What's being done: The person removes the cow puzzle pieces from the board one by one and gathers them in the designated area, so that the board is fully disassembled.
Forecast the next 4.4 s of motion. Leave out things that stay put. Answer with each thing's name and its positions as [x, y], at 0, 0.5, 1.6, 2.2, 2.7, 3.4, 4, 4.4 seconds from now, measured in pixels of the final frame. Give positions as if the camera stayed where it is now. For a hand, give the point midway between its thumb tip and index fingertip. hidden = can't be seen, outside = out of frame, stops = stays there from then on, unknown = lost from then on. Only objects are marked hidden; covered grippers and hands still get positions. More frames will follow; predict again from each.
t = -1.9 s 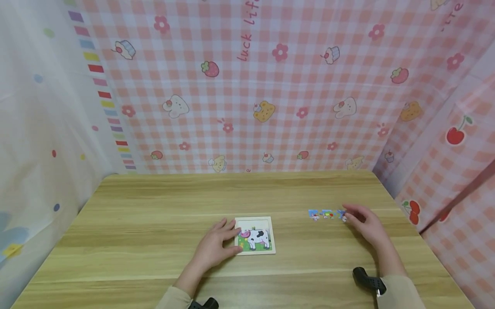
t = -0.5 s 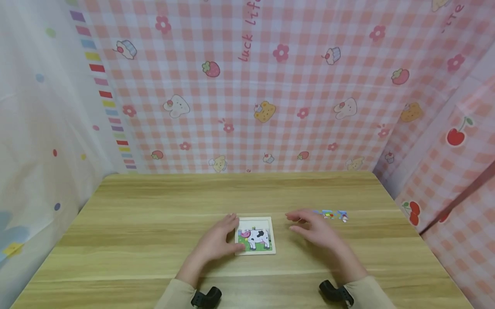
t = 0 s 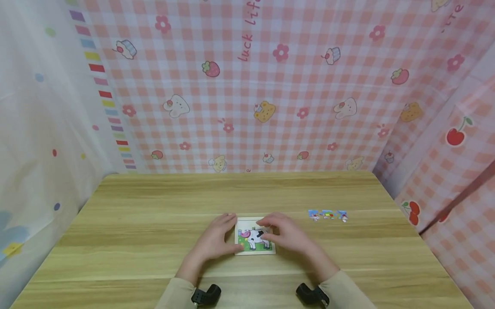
pink cow face puzzle piece: [244, 234] [244, 234] [244, 233] [244, 233] [244, 232] [246, 230] [275, 229] [298, 228]
right hand: [257, 226] [247, 227] [241, 230] [241, 229] [240, 228] [243, 226] [270, 225] [292, 222]

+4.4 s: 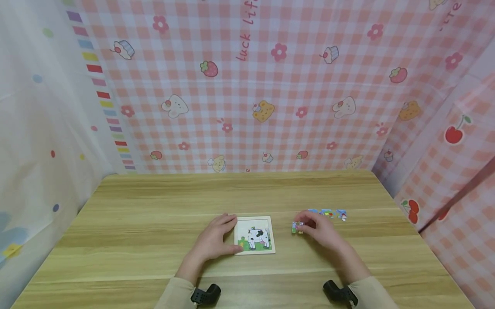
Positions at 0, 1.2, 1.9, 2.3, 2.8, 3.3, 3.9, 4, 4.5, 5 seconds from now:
pink cow face puzzle piece: [298, 227] [317, 227] [315, 226] [315, 226] hidden hidden [318, 227] stops
right hand: [292, 222] [311, 221] [311, 221] [311, 219] [301, 217] [277, 224] [257, 228] [255, 228] stops

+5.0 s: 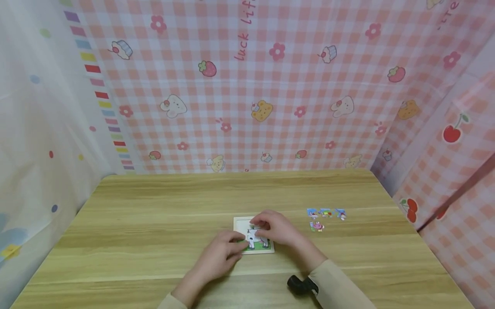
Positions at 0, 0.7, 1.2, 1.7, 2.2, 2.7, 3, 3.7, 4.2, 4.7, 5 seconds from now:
white cow torso puzzle piece: [253, 233] [253, 233] [253, 233] [253, 232] [253, 232] [253, 230] [253, 232] [281, 229] [308, 228] [325, 228] [328, 230]
right hand: [251, 225] [252, 226] [251, 228] [251, 227] [250, 226] [251, 226] [250, 226] [276, 220] [303, 217] [319, 216] [322, 218]

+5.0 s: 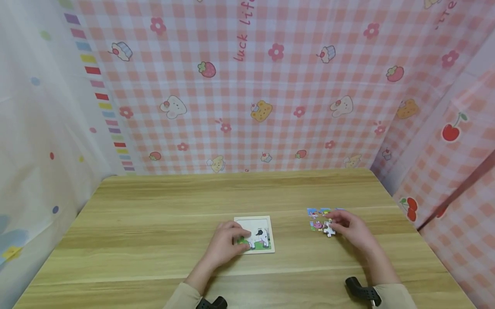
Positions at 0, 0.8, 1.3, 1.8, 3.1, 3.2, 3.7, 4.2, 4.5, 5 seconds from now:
right hand: [322, 217] [324, 218] [325, 218] [322, 224] [289, 222] [284, 223] [265, 226] [259, 230] stops

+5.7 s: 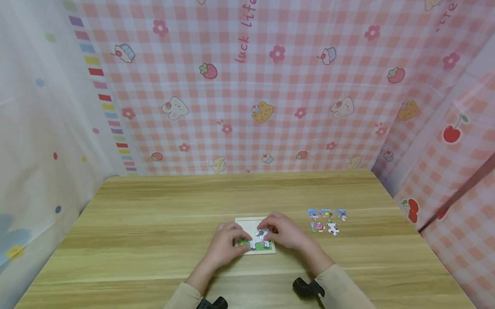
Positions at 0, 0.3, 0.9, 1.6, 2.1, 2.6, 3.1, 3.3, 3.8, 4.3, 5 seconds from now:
black-spotted cow rump puzzle piece: [263, 233] [263, 232] [264, 232] [277, 229] [298, 231] [327, 229] [345, 228] stops
right hand: [259, 230] [259, 229] [259, 230] [272, 225] [292, 225] [320, 224] [338, 222] stops

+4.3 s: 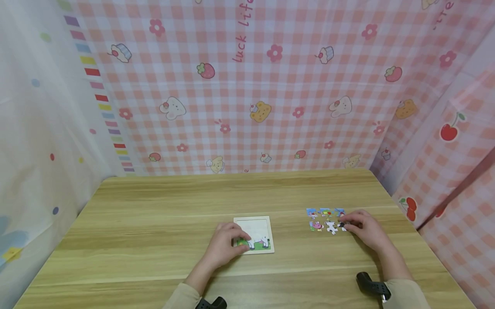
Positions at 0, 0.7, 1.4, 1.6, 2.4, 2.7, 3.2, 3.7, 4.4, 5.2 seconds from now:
right hand: [337, 220] [337, 217] [305, 220] [294, 222] [253, 234] [246, 235] [241, 238] stops

